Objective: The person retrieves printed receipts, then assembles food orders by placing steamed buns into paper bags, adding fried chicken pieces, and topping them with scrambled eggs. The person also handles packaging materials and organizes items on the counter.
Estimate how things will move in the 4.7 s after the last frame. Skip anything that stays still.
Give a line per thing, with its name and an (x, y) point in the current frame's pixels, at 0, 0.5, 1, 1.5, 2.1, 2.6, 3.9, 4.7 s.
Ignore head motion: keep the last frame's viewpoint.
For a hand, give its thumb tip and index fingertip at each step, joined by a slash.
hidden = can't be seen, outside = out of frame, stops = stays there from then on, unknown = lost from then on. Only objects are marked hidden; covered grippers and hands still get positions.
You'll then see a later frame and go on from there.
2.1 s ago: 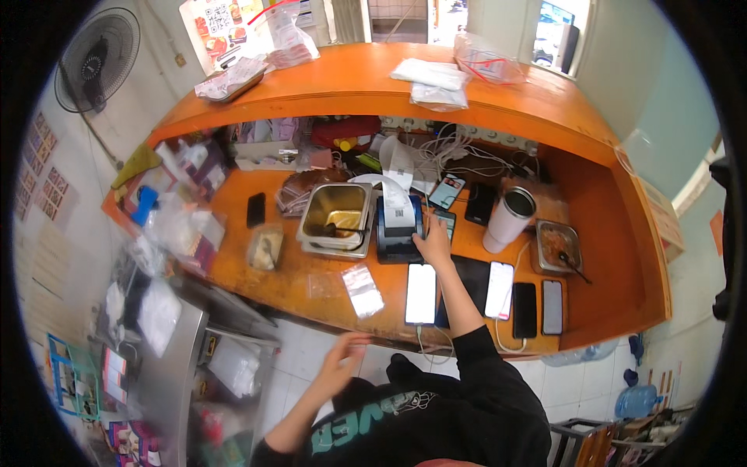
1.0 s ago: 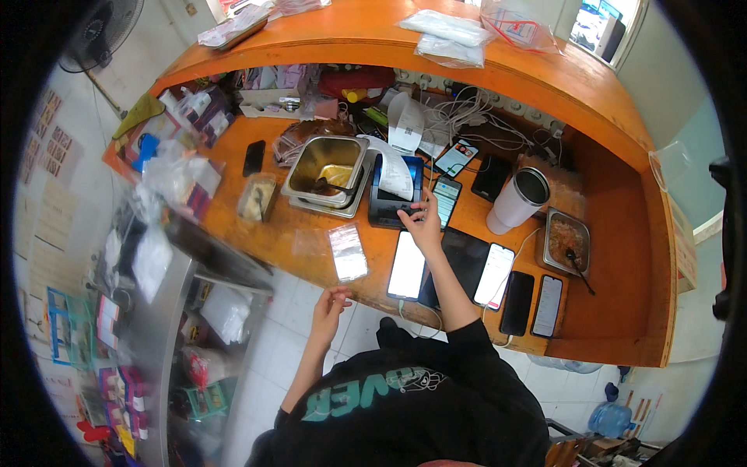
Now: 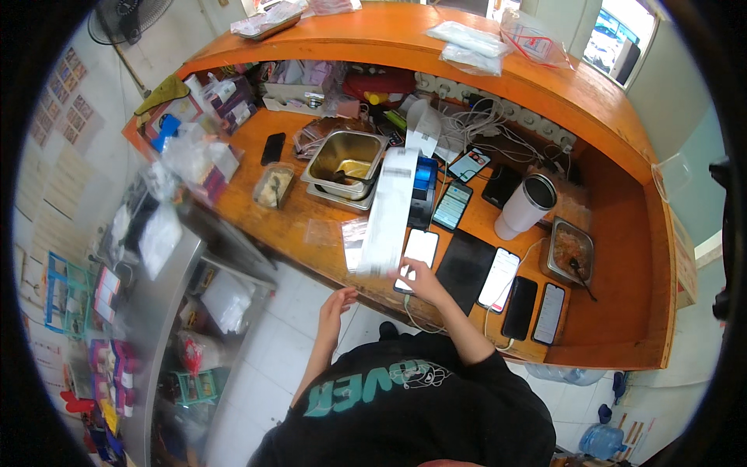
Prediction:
long white printed receipt: (391, 204) (417, 196) (412, 232) (359, 185) (339, 245) (364, 276) (349, 290) (285, 290)
white printed receipt with QR code: hidden hidden hidden (403, 238) (378, 147) (279, 136) hidden hidden
curled white receipt: hidden (402, 284) (405, 322) (392, 317) (357, 331) (360, 321) (408, 300) (497, 202)
left hand: (342, 294)/(350, 289) (408, 208)/(413, 207) (411, 204)/(423, 201) (321, 148)/(337, 143) (293, 128)/(303, 120) (225, 90)/(237, 83) (380, 254)/(383, 260) (267, 271)/(272, 273)
right hand: (388, 275)/(393, 274) (412, 346)/(413, 339) (407, 339)/(439, 296) (412, 362)/(420, 335) (382, 326)/(383, 315) (426, 330)/(429, 326) (390, 267)/(398, 258) (512, 106)/(515, 114)

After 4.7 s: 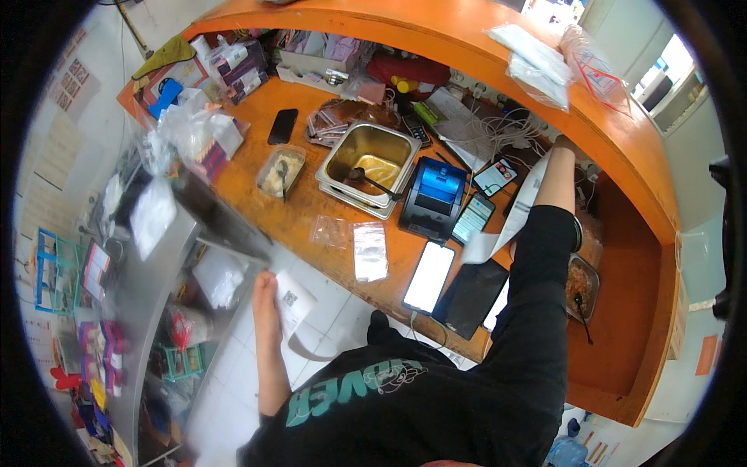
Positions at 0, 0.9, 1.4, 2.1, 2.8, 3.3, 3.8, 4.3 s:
long white printed receipt: (292, 304) (361, 328) (356, 326) (376, 334) (367, 328) (348, 325) (325, 322) (284, 393)
curled white receipt: (514, 216) (501, 169) (488, 181) (506, 173) (482, 183) (489, 175) stops
left hand: (271, 278)/(276, 281) (361, 308)/(354, 311) (352, 304)/(349, 309) (372, 315)/(371, 315) (364, 309)/(360, 312) (354, 309)/(350, 304) (262, 315)/(257, 311) (247, 391)/(248, 380)
right hand: (549, 124)/(550, 132) (482, 199)/(504, 191) (461, 210)/(487, 206) (497, 181)/(522, 181) (454, 202)/(470, 201) (389, 308)/(392, 302) (413, 303)/(418, 303) (270, 374)/(258, 354)

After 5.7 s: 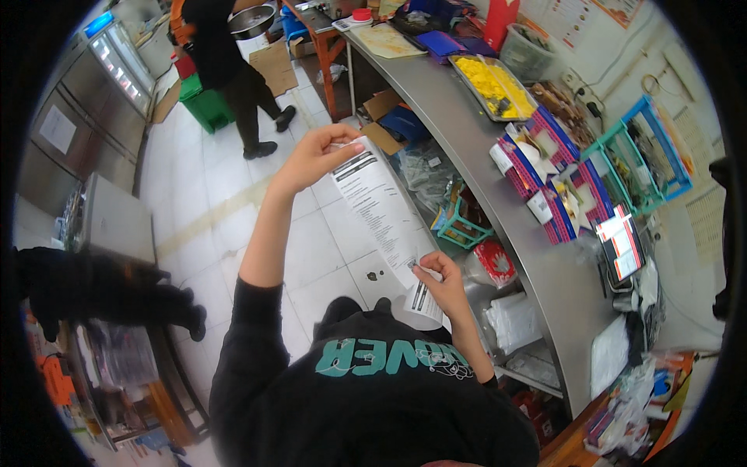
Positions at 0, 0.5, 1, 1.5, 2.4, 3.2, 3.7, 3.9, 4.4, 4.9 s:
long white printed receipt: (424, 301) (447, 176) (396, 84) (488, 54) (509, 44) stops
white printed receipt with QR code: (377, 210) (378, 101) (431, 85) (501, 65) (530, 57) (529, 59) (540, 51) (537, 64) (536, 65) (544, 51)
left hand: (362, 148)/(362, 146) (376, 54)/(377, 56) (447, 50)/(450, 52) (487, 56)/(491, 62) (513, 37)/(520, 33) (513, 39)/(519, 35) (522, 34)/(525, 33) (528, 34)/(529, 34) (524, 42)/(525, 43) (531, 38)/(532, 36)
right hand: (415, 271)/(419, 266) (461, 150)/(464, 143) (442, 69)/(444, 70) (512, 55)/(516, 56) (536, 53)/(543, 50) (536, 54)/(541, 52) (552, 46)/(554, 46) (544, 50)/(549, 55) (546, 59)/(552, 59) (553, 44)/(557, 46)

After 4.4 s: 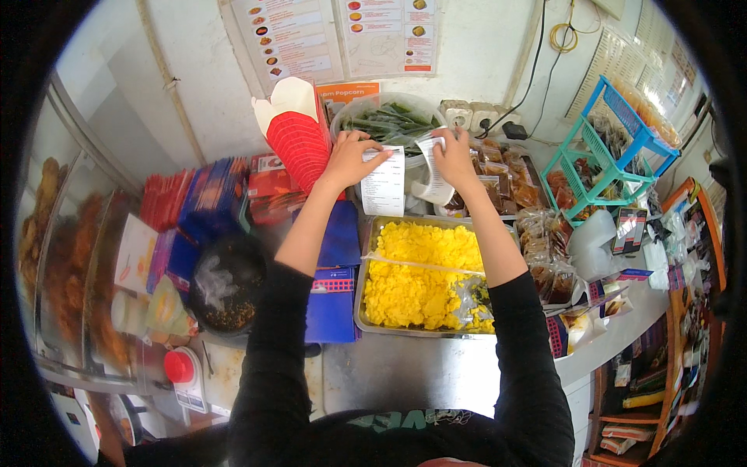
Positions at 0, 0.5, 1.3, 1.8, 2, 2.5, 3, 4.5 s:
white printed receipt with QR code: (434, 170) (434, 140) (456, 203) (454, 206) (457, 205) (461, 171) (447, 193) (419, 212)
left hand: (387, 154)/(377, 146) (382, 130)/(375, 121) (378, 147)/(377, 142) (379, 149)/(375, 145) (378, 149)/(374, 144) (380, 149)/(380, 144) (382, 149)/(380, 145) (372, 155)/(361, 143)
right hand: (436, 144)/(438, 131) (431, 107)/(429, 102) (443, 148)/(449, 135) (452, 208)/(466, 200) (467, 202)/(475, 196) (460, 170)/(477, 157) (457, 146)/(455, 132) (437, 189)/(460, 170)

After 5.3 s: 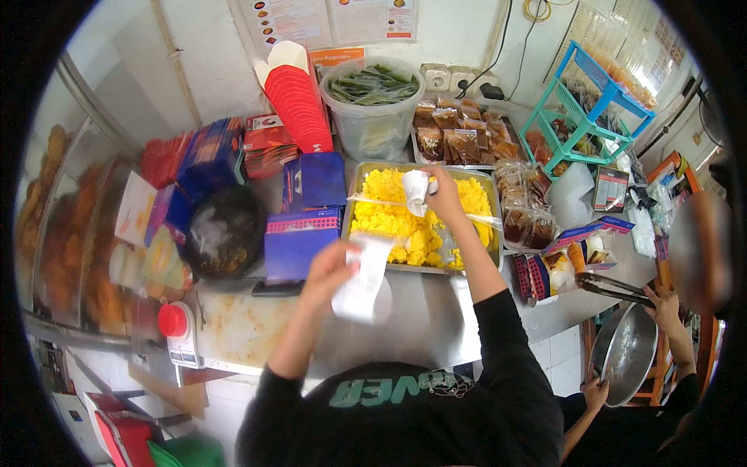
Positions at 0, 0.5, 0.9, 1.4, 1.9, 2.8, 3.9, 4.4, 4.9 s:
long white printed receipt: (362, 278) (377, 330) (380, 316) (378, 325) (386, 322) (384, 315) stops
white printed receipt with QR code: (417, 191) (466, 354) (488, 363) (483, 359) (474, 353) (474, 356) (440, 306) stops
left hand: (357, 265)/(359, 248) (363, 319)/(358, 293) (381, 316)/(374, 285) (382, 325)/(376, 274) (383, 296)/(370, 264) (459, 364)/(459, 344) (449, 313)/(431, 274) (445, 324)/(432, 274) (452, 325)/(436, 282)
right hand: (421, 196)/(426, 163) (487, 327)/(494, 298) (501, 341)/(510, 323) (496, 343)/(507, 325) (488, 335)/(499, 318) (484, 343)/(488, 321) (461, 272)/(458, 267) (468, 271)/(463, 267) (470, 270)/(465, 267)

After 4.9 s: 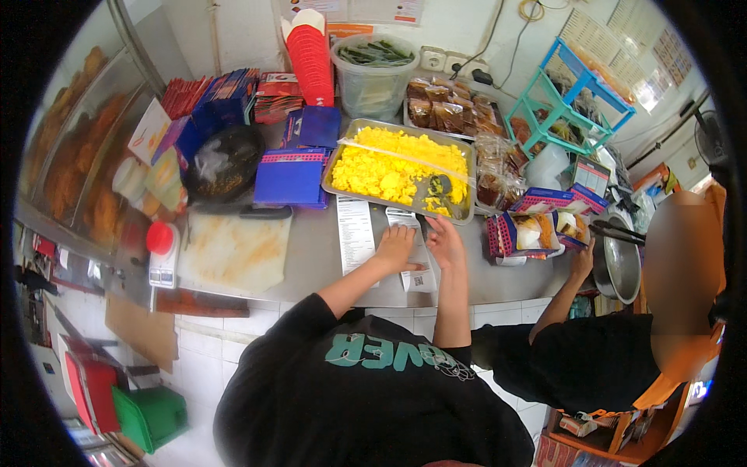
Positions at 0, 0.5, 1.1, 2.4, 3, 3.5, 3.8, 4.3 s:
left hand: (420, 273)/(410, 230) (410, 255)/(399, 218) (334, 232)/(324, 217) (321, 215)/(323, 212) (399, 235)/(419, 242) (394, 266)/(387, 252) (384, 260)/(378, 254) (392, 267)/(387, 267)
right hand: (440, 216)/(437, 215) (438, 216)/(434, 216) (453, 266)/(447, 256) (373, 226)/(368, 199) (454, 228)/(438, 206) (438, 217)/(418, 202) (395, 229)/(393, 214) (430, 232)/(416, 221)

